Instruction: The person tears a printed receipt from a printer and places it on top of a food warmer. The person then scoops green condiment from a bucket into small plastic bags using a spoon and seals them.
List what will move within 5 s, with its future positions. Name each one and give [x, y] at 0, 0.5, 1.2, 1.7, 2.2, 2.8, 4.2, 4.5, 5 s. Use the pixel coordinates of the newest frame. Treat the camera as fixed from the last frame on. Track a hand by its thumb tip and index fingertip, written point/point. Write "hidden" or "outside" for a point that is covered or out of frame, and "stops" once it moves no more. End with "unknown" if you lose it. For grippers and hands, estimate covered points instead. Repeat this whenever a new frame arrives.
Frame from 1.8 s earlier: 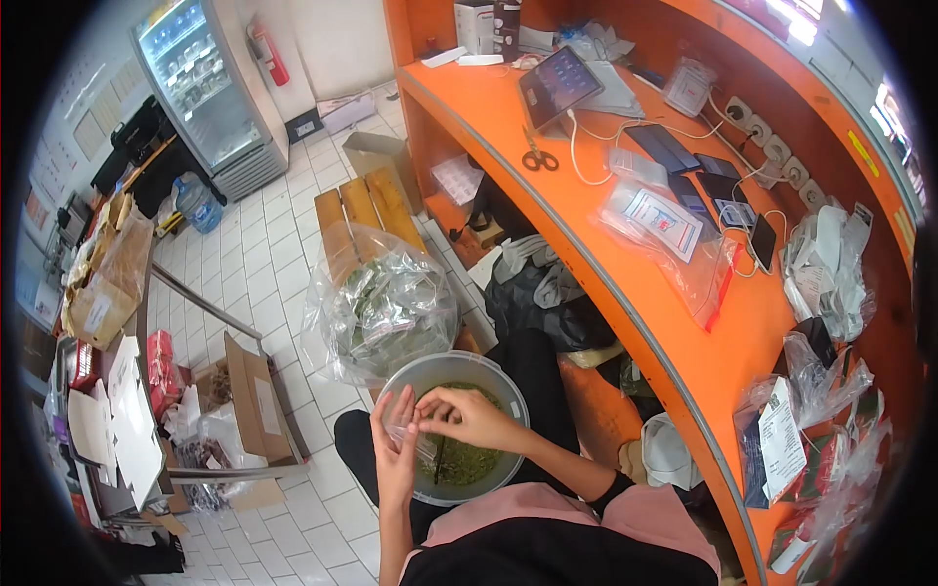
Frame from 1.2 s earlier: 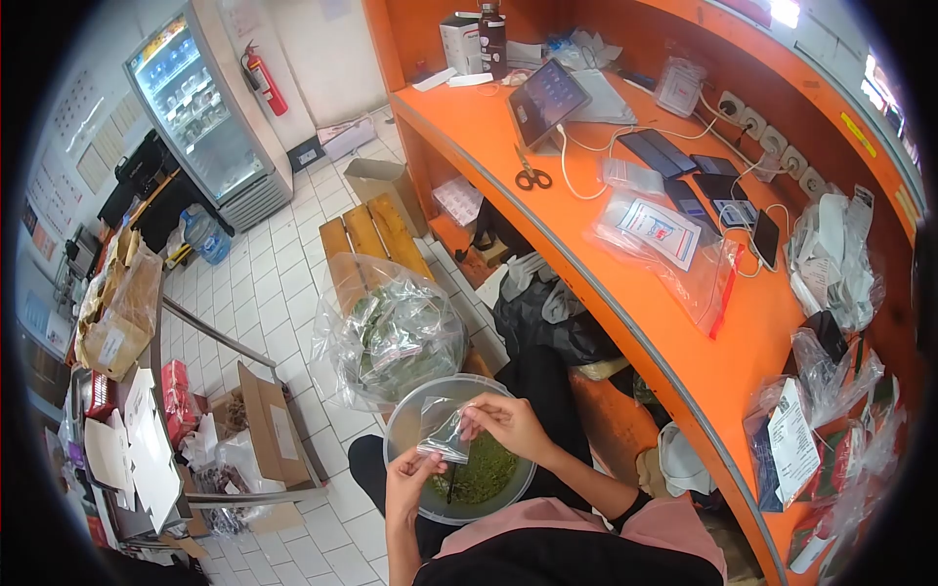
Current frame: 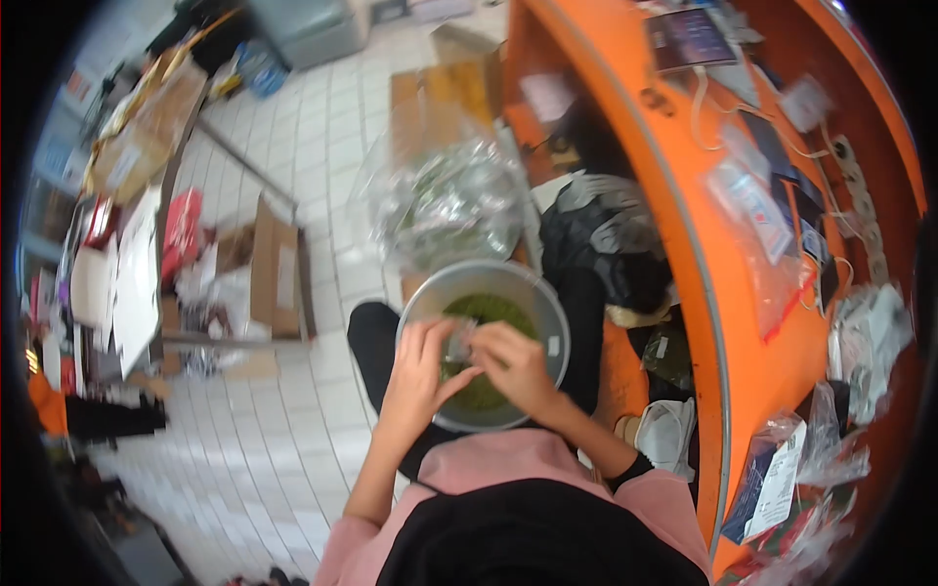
small clear zip bag: [459, 343] [391, 359] [410, 386] [399, 344] [447, 329] [469, 337] [482, 353] [491, 358] [453, 343]
black long-handled spoon: [470, 380] [470, 380] [491, 357] [505, 342] [556, 322] hidden hidden hidden hidden
left hand: [472, 369]/[457, 331] [413, 379]/[380, 332] [425, 403]/[411, 365] [417, 366]/[394, 324] [463, 350]/[439, 297] [480, 362]/[462, 313] [454, 364]/[450, 364] [461, 369]/[455, 369] [412, 357]/[397, 330]
right hand: [479, 354]/[472, 339] [461, 362]/[446, 346] [492, 394]/[494, 390] [521, 322]/[513, 334] [589, 298]/[574, 309] [519, 354]/[517, 358] [470, 356]/[467, 352] [469, 357]/[465, 351] [491, 334]/[490, 334]

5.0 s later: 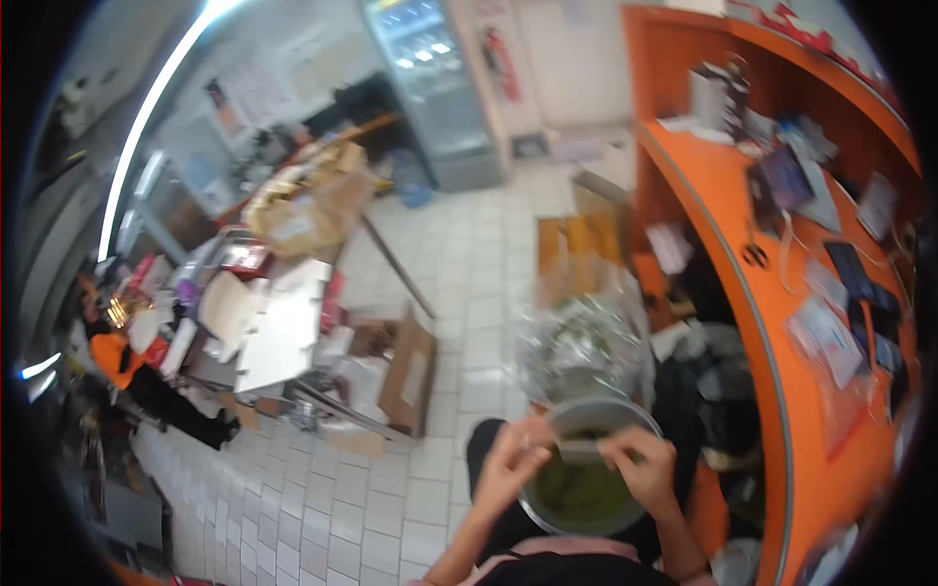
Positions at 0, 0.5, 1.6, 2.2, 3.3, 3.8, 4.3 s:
left hand: [542, 454]/[535, 434] [488, 507]/[468, 489] [529, 463]/[520, 442] [504, 474]/[493, 457] [508, 477]/[494, 455] [474, 464]/[470, 459] [480, 515]/[483, 517]
right hand: [608, 444]/[607, 444] [650, 416]/[658, 391] unknown

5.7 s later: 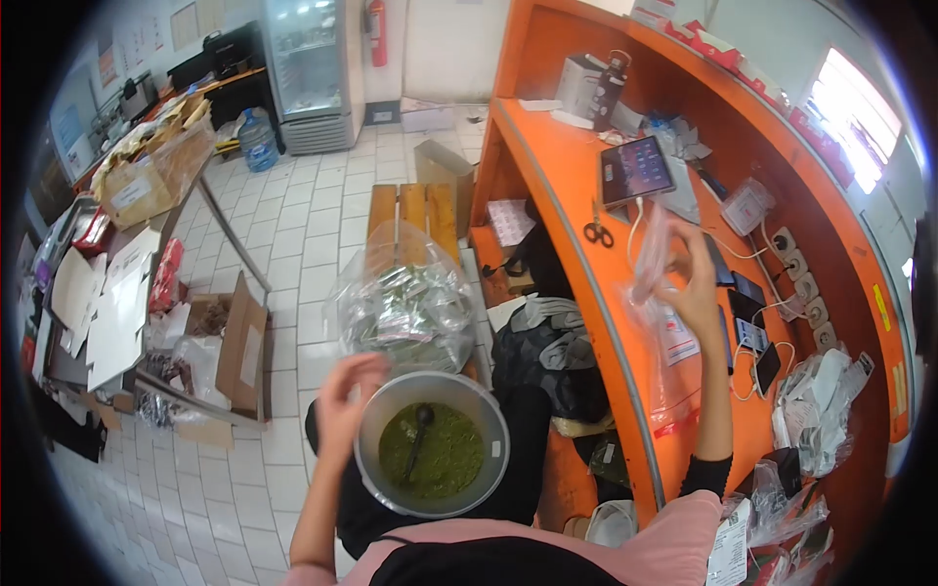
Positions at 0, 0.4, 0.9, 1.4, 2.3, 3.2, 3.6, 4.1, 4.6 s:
clear pack of zip bags: [652, 256] [456, 404] [465, 410] [500, 377] [698, 264] [663, 314] stops
bunch of small red-striped zip bags: hidden hidden hidden hidden [630, 333] [516, 336] [400, 375] [394, 427] [405, 446]
small clear zip bag: hidden hidden hidden hidden hidden hidden [465, 365] [441, 407] [430, 437]
left hand: [379, 378]/[375, 355] [486, 453]/[443, 356] [468, 423]/[437, 377] [469, 417]/[446, 347] [623, 371]/[638, 293] [549, 329]/[539, 308] [415, 368]/[418, 355] [425, 431]/[427, 408] [436, 454]/[426, 453]
right hand: [646, 285]/[667, 227] [473, 448]/[449, 368] [451, 446]/[464, 426] [515, 395]/[517, 383] [755, 289]/[740, 274] [541, 356]/[546, 334] [484, 339]/[492, 334] [472, 400]/[465, 396] [436, 475]/[439, 450]

